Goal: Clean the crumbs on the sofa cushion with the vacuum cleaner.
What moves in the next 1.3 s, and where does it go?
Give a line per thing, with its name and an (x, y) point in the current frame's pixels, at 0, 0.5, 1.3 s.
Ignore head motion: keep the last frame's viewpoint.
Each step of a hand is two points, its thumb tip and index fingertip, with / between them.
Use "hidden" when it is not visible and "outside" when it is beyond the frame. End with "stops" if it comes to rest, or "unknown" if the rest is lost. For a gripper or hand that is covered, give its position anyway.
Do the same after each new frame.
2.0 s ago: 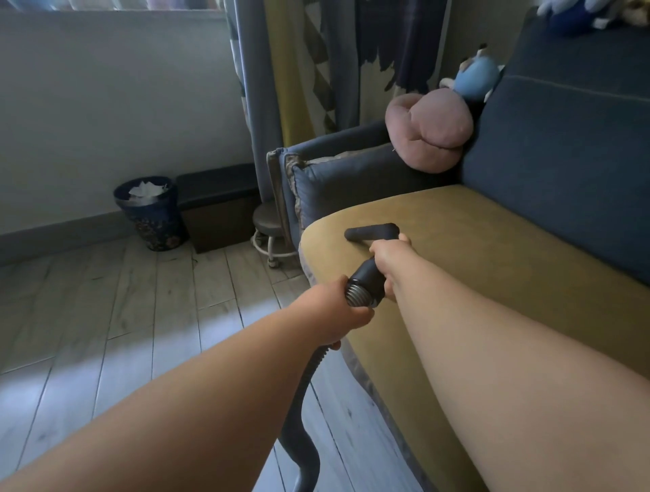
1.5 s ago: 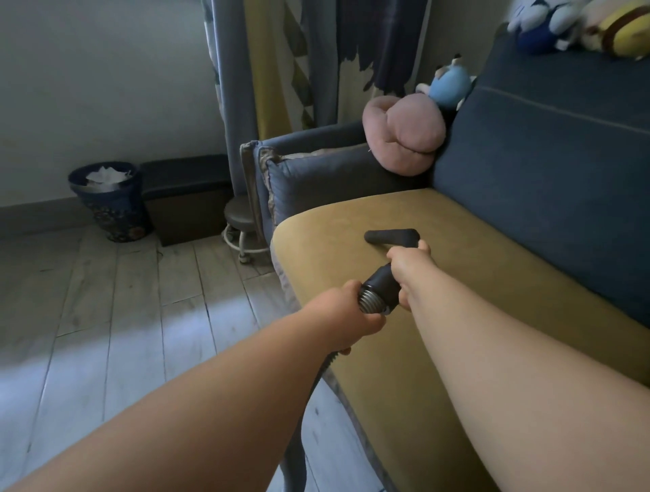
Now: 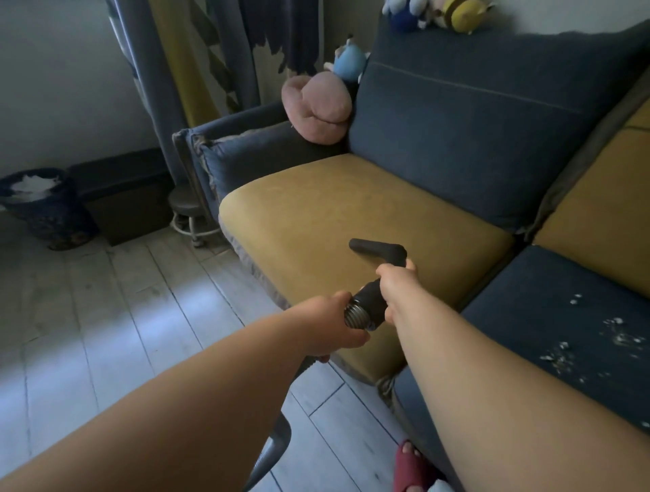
black vacuum nozzle with ribbed hose: (370, 302) (400, 334) (571, 370)
left hand: (365, 337)/(352, 315) (393, 375)/(378, 348) (555, 409)/(552, 381)
right hand: (382, 275)/(407, 261) (414, 306)/(440, 294) (603, 344)/(647, 350)

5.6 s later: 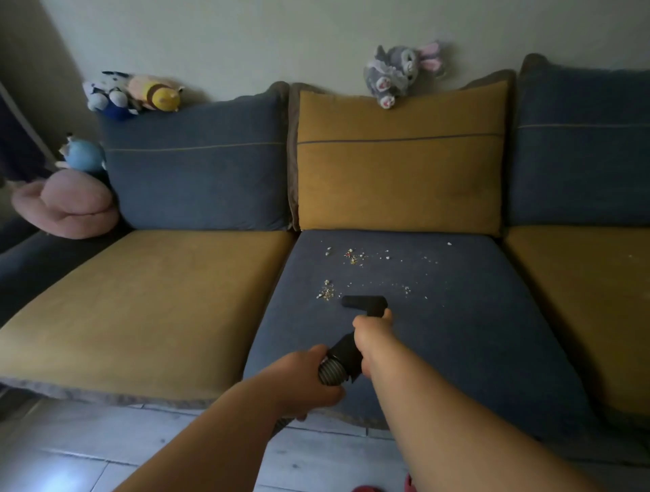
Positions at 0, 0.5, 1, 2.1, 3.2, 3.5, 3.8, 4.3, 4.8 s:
black vacuum nozzle with ribbed hose: (346, 354) (324, 347) (344, 338) (361, 321) (346, 319) (312, 325) (324, 323) (388, 337) (431, 345)
left hand: (340, 393)/(338, 365) (320, 384)/(317, 360) (338, 373)/(335, 349) (361, 344)/(352, 332) (345, 345)/(336, 332) (310, 349)/(304, 337) (322, 349)/(317, 334) (387, 357)/(384, 340) (431, 368)/(426, 351)
right hand: (359, 321)/(380, 307) (336, 315)/(355, 304) (355, 307)/(375, 296) (370, 298)/(396, 280) (351, 296)/(373, 282) (323, 296)/(341, 283) (334, 296)/(350, 284) (400, 315)/(423, 300) (441, 324)/(466, 311)

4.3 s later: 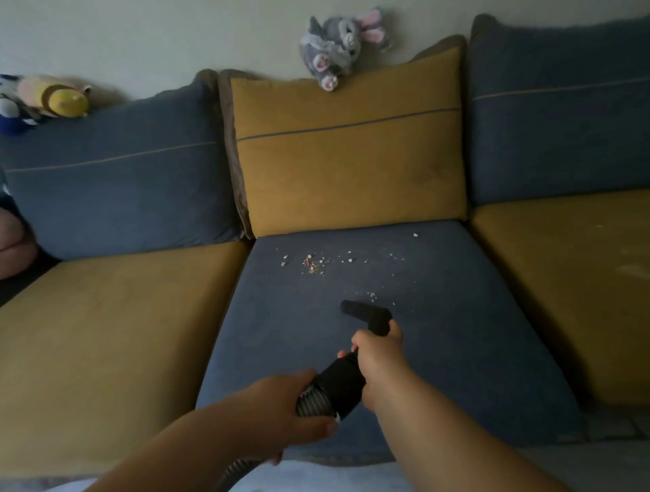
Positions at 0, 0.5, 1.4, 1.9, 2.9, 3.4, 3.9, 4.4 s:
black vacuum nozzle with ribbed hose: (343, 380) (394, 387) (379, 368) (362, 359) (342, 345) (376, 363) (439, 400) (415, 381)
left hand: (336, 422)/(334, 393) (392, 433)/(386, 405) (380, 407)/(373, 381) (362, 395)/(354, 376) (340, 379)/(330, 362) (371, 400)/(359, 382) (435, 447)/(417, 421) (412, 426)/(394, 401)
right hand: (357, 345)/(385, 319) (406, 351)/(434, 327) (393, 337)/(422, 314) (375, 325)/(406, 305) (355, 316)/(382, 297) (385, 333)/(407, 317) (450, 360)/(481, 341) (427, 348)/(463, 327)

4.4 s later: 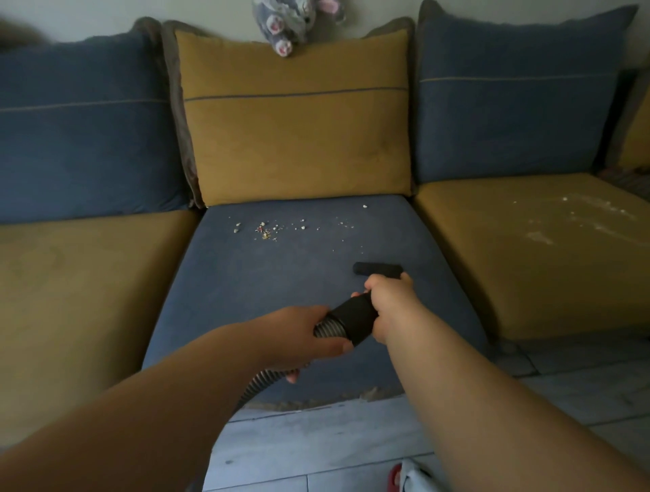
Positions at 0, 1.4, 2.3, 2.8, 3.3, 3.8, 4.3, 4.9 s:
black vacuum nozzle with ribbed hose: (355, 315) (373, 291) (298, 284) (314, 288) (252, 301) (270, 279) (266, 268) (263, 266)
left hand: (350, 345)/(337, 330) (370, 312)/(358, 304) (296, 304)/(286, 297) (310, 309)/(300, 302) (247, 324)/(238, 317) (275, 300)/(262, 302) (263, 274)/(258, 291) (263, 272)/(258, 290)
right hand: (368, 289)/(399, 273) (386, 267)/(413, 256) (306, 254)/(326, 240) (323, 259)/(347, 247) (263, 269)/(289, 253) (270, 255)/(303, 238) (269, 247)/(297, 231) (271, 247)/(296, 230)

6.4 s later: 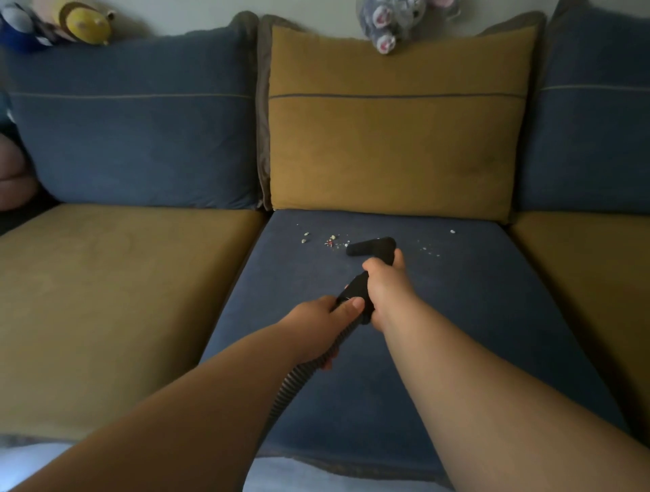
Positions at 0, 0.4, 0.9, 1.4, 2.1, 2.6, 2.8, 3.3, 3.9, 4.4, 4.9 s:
black vacuum nozzle with ribbed hose: (357, 288) (340, 287) (385, 289) (365, 276) (403, 275) (366, 258) (358, 257) (350, 258) (325, 278) (309, 275) (301, 254)
left hand: (361, 299)/(346, 316) (346, 298)/(332, 316) (388, 297)/(374, 317) (370, 285)/(356, 301) (408, 284)/(393, 301) (371, 265)/(357, 283) (362, 262)/(350, 280) (353, 263)/(342, 283) (327, 286)/(316, 305) (312, 283)/(301, 299) (303, 261)/(292, 278)
right hand: (365, 266)/(396, 250) (349, 264)/(380, 248) (401, 268)/(434, 254) (371, 254)/(400, 239) (407, 255)/(438, 240) (364, 239)/(387, 222) (358, 238)/(382, 220) (352, 242)/(366, 227) (330, 257)/(359, 239) (317, 255)/(346, 236) (308, 236)/(336, 222)

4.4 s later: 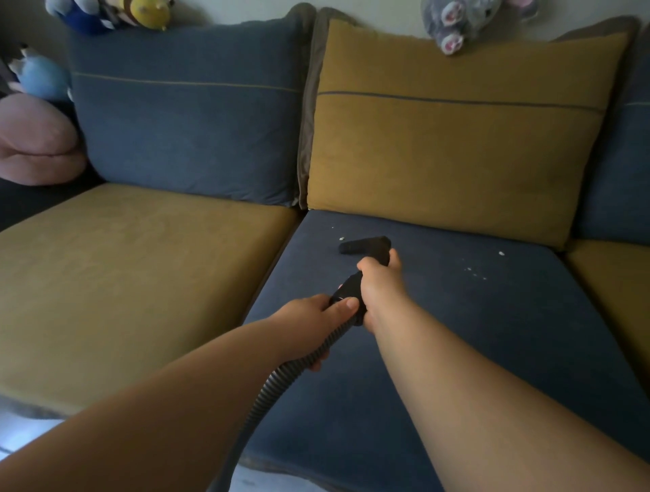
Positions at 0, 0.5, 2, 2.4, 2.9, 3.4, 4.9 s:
black vacuum nozzle with ribbed hose: (350, 288) (341, 263) (431, 283) (419, 266) (351, 252) (325, 249) (575, 381)
left hand: (357, 299)/(341, 314) (345, 272)/(330, 288) (436, 297)/(411, 300) (424, 274)/(408, 276) (357, 258)/(345, 262) (335, 254)/(322, 266) (609, 409)/(576, 425)
right hand: (361, 267)/(392, 249) (351, 245)/(380, 232) (450, 266)/(482, 267) (439, 250)/(475, 249) (371, 238)/(400, 233) (342, 230)/(368, 222) (592, 353)/(631, 342)

